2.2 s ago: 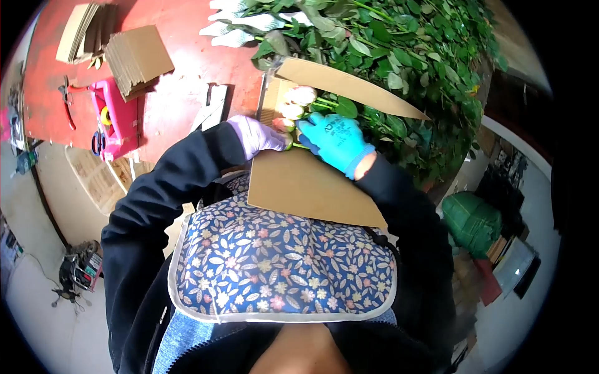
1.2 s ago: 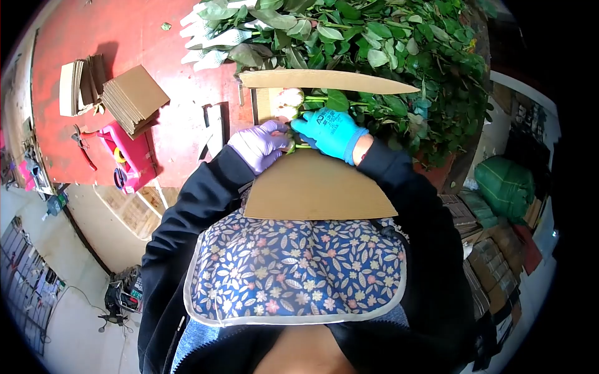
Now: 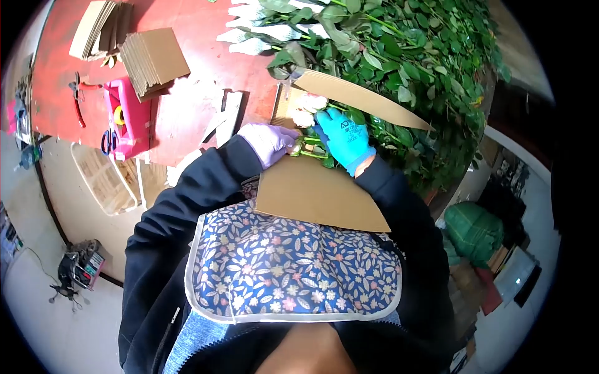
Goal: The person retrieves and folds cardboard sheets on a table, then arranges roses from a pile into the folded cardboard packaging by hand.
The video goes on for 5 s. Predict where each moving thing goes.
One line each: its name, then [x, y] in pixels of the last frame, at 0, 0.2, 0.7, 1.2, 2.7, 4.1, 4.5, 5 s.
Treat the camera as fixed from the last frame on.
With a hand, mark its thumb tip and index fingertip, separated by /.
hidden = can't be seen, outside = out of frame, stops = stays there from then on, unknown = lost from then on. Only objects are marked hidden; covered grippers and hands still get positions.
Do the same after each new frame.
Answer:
bunch of pale pink roses: [319, 126] [319, 126] [316, 128] [315, 128] [320, 126] [307, 141] [317, 131] [323, 132]
left hand: [287, 148]/[291, 145] [289, 149]/[291, 147] [289, 151]/[297, 144] [292, 147]/[302, 135] [290, 141]/[301, 121] [293, 132]/[308, 112] [295, 130]/[310, 112] [300, 133]/[318, 117]
right hand: [318, 128]/[318, 119] [321, 128]/[319, 120] [320, 130]/[313, 119] [322, 122]/[321, 110] [322, 123]/[319, 111] [333, 140]/[331, 125] [424, 135]/[419, 131] [406, 121]/[403, 116]

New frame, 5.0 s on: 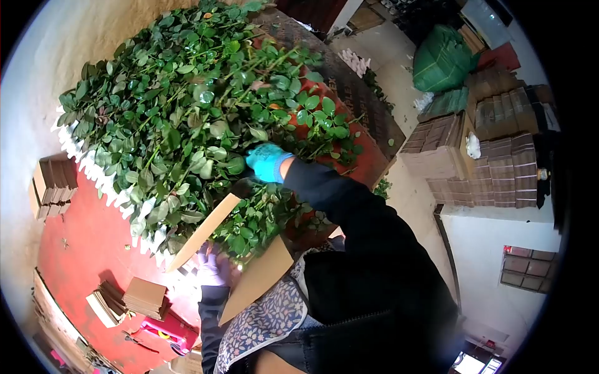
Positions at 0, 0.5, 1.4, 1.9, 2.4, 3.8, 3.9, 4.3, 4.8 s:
large corrugated cardboard sheet: hidden hidden [383, 170] [386, 174] [394, 196] [179, 324] [211, 300] [189, 292] [189, 227]
left hand: [223, 261]/[217, 246] [219, 261]/[212, 245] [239, 310]/[235, 312] [288, 293]/[281, 296] [281, 302]/[277, 302] [139, 347]/[88, 356] [172, 341]/[136, 326] [201, 314]/[190, 301] [236, 270]/[238, 261]
right hand: [256, 167]/[253, 165] [250, 183]/[246, 176] [383, 194]/[385, 182] [397, 169]/[401, 163] [394, 176]/[393, 173] [315, 183]/[278, 191] [374, 120]/[333, 119] unknown

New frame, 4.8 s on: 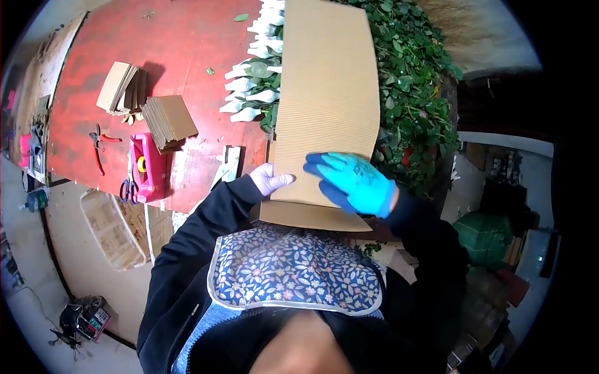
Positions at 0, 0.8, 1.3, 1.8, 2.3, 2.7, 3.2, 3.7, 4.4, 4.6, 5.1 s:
small cardboard rectangle: [177, 117] [177, 117] [177, 117] [175, 114] [218, 153] [298, 167] [291, 167] [288, 169] stops
left hand: [291, 178]/[295, 176] [277, 185]/[263, 180] [275, 185]/[261, 179] [177, 114]/[150, 101] [212, 153]/[216, 144] [286, 166]/[280, 160] [286, 167]/[279, 163] [270, 160]/[261, 159] stops
right hand: [328, 184]/[312, 166] [301, 170]/[296, 148] [298, 180]/[290, 151] [297, 182]/[287, 153] [297, 181]/[288, 153] [306, 179]/[293, 161] [300, 191]/[290, 160] [296, 188]/[287, 158] [295, 171]/[291, 151] [291, 179]/[290, 150] [295, 184]/[296, 151]

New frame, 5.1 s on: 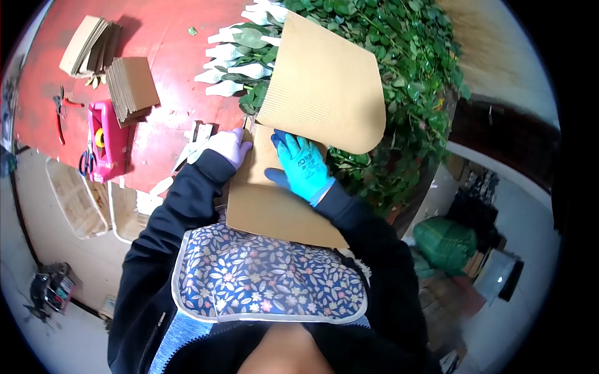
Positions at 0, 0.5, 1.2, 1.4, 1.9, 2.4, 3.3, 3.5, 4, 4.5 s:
large corrugated cardboard sheet: [318, 108] [316, 110] [306, 108] [307, 108] [312, 109] [329, 100] [305, 136] [303, 137] [308, 134] [308, 134]
small cardboard rectangle: [265, 157] [266, 159] [263, 156] [261, 155] [265, 160] [270, 162] [281, 166] stops
left hand: [249, 144]/[240, 139] [253, 143]/[241, 138] [247, 142]/[236, 139] [249, 141]/[239, 141] [257, 157]/[260, 137] [275, 168]/[281, 153] [268, 174]/[281, 142] [268, 167]/[273, 142] [260, 154]/[265, 143] [266, 154]/[264, 151]
right hand: [272, 172]/[278, 137] [279, 179]/[275, 143] [282, 177]/[279, 142] [281, 176]/[279, 142] [277, 177]/[278, 147] [298, 177]/[307, 148] [301, 126]/[289, 119] [300, 123]/[287, 118] [342, 5]/outside [369, 1]/outside

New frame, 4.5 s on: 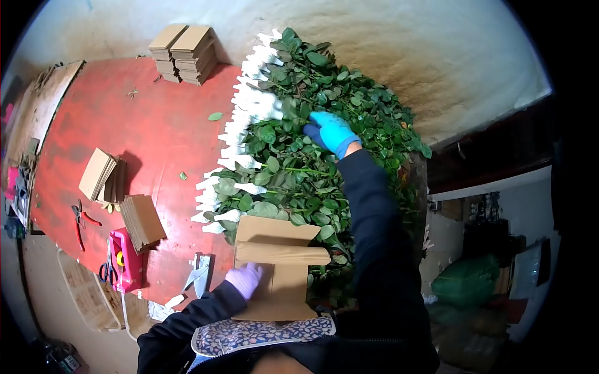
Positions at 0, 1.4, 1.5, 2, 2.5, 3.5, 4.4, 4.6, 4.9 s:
bunch of roses with white bud sleeves: hidden hidden hidden [321, 95] [317, 95] [536, 243] [532, 262] [518, 265] [451, 206]
right hand: [306, 128]/[307, 121] [288, 102]/[290, 89] [286, 110]/[285, 99] [297, 115]/[296, 104] [294, 114]/[296, 95] [537, 244]/[545, 234] unknown

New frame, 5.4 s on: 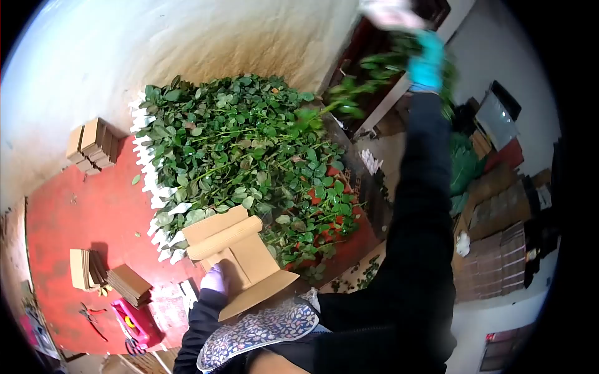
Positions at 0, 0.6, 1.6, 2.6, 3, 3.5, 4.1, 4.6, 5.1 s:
bunch of roses with white bud sleeves: [407, 54] [275, 236] [260, 266] [253, 267] [253, 268] [254, 261] [259, 256] [258, 258] [263, 255]
left hand: [229, 278]/[221, 266] [224, 273]/[221, 267] [231, 297]/[226, 280] [230, 286]/[226, 272] stops
right hand: [417, 55]/[413, 36] [282, 235]/[272, 230] [265, 275]/[282, 262] [251, 256]/[248, 249] [250, 256]/[241, 246] [280, 238]/[277, 228] [293, 222]/[284, 219] [284, 221]/[275, 211] [327, 234]/[324, 223]

